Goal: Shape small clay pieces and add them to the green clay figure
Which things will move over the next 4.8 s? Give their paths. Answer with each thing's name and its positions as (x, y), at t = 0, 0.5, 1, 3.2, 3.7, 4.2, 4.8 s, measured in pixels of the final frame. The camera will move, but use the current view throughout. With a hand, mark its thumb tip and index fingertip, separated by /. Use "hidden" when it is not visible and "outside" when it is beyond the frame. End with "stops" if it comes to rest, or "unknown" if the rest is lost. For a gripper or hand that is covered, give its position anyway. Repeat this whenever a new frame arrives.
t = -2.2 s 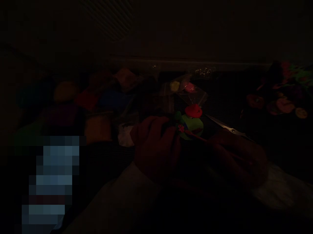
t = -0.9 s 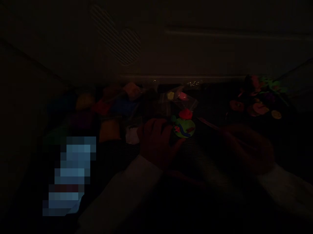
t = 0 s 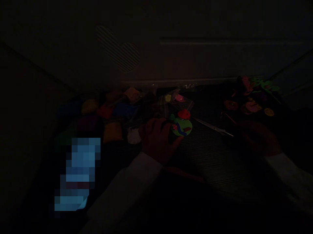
thin pink sculpting tool: (236, 123) (235, 123) (236, 122) (231, 119) (225, 120) (227, 122) (227, 122)
left hand: (181, 137)/(173, 126) (181, 136)/(173, 126) (181, 137)/(173, 126) (153, 136)/(153, 130) (155, 140)/(157, 138) (178, 155)/(178, 151) (177, 159)/(177, 160)
right hand: (239, 133)/(235, 127) (239, 132)/(235, 126) (240, 131)/(236, 126) (234, 128)/(228, 120) (235, 128)/(230, 121) (186, 164)/(178, 156) (184, 163)/(181, 160)

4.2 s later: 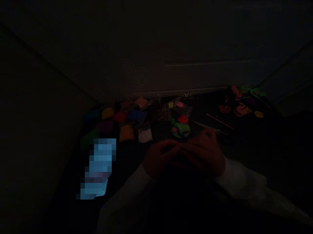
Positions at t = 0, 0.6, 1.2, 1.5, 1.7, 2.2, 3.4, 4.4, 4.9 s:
tiny pink clay piece: (181, 146) (181, 152) (189, 142) (188, 150) (187, 148) hidden (191, 140) (187, 140) (186, 142)
left hand: (181, 148)/(181, 146) (179, 152)/(180, 154) (162, 137)/(160, 137) (158, 136)/(158, 133) (161, 138)/(162, 136) (165, 139)/(167, 136) (188, 144)/(189, 142) (184, 141)/(187, 141) (185, 145)/(186, 146)
right hand: (187, 154)/(180, 146) (186, 155)/(183, 152) (193, 147)/(188, 139) (190, 152)/(192, 148) (188, 149)/(190, 147) (193, 145)/(189, 142) (199, 148)/(195, 141) (193, 147)/(189, 142) (191, 149)/(187, 141)

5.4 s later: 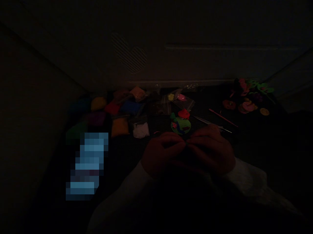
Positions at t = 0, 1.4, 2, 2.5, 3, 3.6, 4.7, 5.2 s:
left hand: (184, 144)/(185, 145) (184, 145)/(184, 146) (184, 143)/(184, 142) (186, 146)/(186, 144) (185, 145)/(185, 144) (185, 144)/(186, 144) (186, 147)/(186, 146) (181, 151)/(186, 149)

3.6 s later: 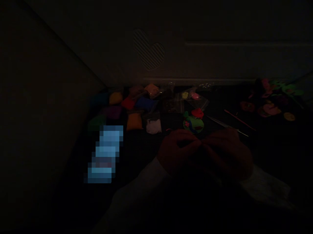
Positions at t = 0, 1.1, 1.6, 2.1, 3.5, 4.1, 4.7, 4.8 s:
left hand: (200, 143)/(200, 143) (200, 146)/(200, 145) (194, 149)/(199, 148) (198, 146)/(199, 146) (200, 144)/(200, 145) (201, 145)/(201, 145) (200, 143)/(200, 142) (199, 142)/(200, 141)

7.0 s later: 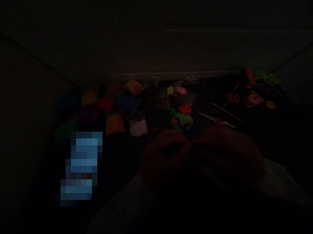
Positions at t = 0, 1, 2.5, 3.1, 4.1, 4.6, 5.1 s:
left hand: (190, 147)/(190, 148) (188, 146)/(190, 143) (187, 145)/(190, 139) (189, 146)/(191, 141) (188, 147)/(189, 146) (174, 140)/(176, 136) (170, 139)/(175, 129)
right hand: (200, 152)/(194, 144) (199, 150)/(194, 145) (197, 145)/(195, 140) (198, 142)/(199, 144) (202, 149)/(195, 144) (197, 136)/(192, 133) (184, 127)/(180, 126)

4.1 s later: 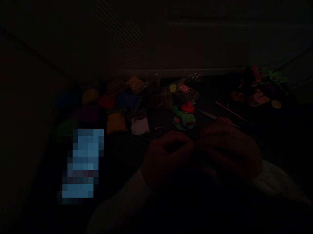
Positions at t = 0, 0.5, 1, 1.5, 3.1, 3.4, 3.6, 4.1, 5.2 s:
thin pink sculpting tool: (231, 110) (231, 110) (231, 110) (231, 110) (231, 110) (231, 112) (231, 112) (249, 99) (220, 113)
left hand: (192, 147)/(192, 146) (177, 139)/(178, 135) (172, 138)/(177, 128) (180, 138)/(176, 129) (172, 139)/(177, 127) (173, 141)/(176, 128) (173, 139)/(175, 130) (173, 128)/(171, 124) (175, 128)/(172, 121)
right hand: (206, 149)/(199, 144) (200, 136)/(195, 133) (186, 126)/(183, 124) (186, 127)/(181, 127) unknown

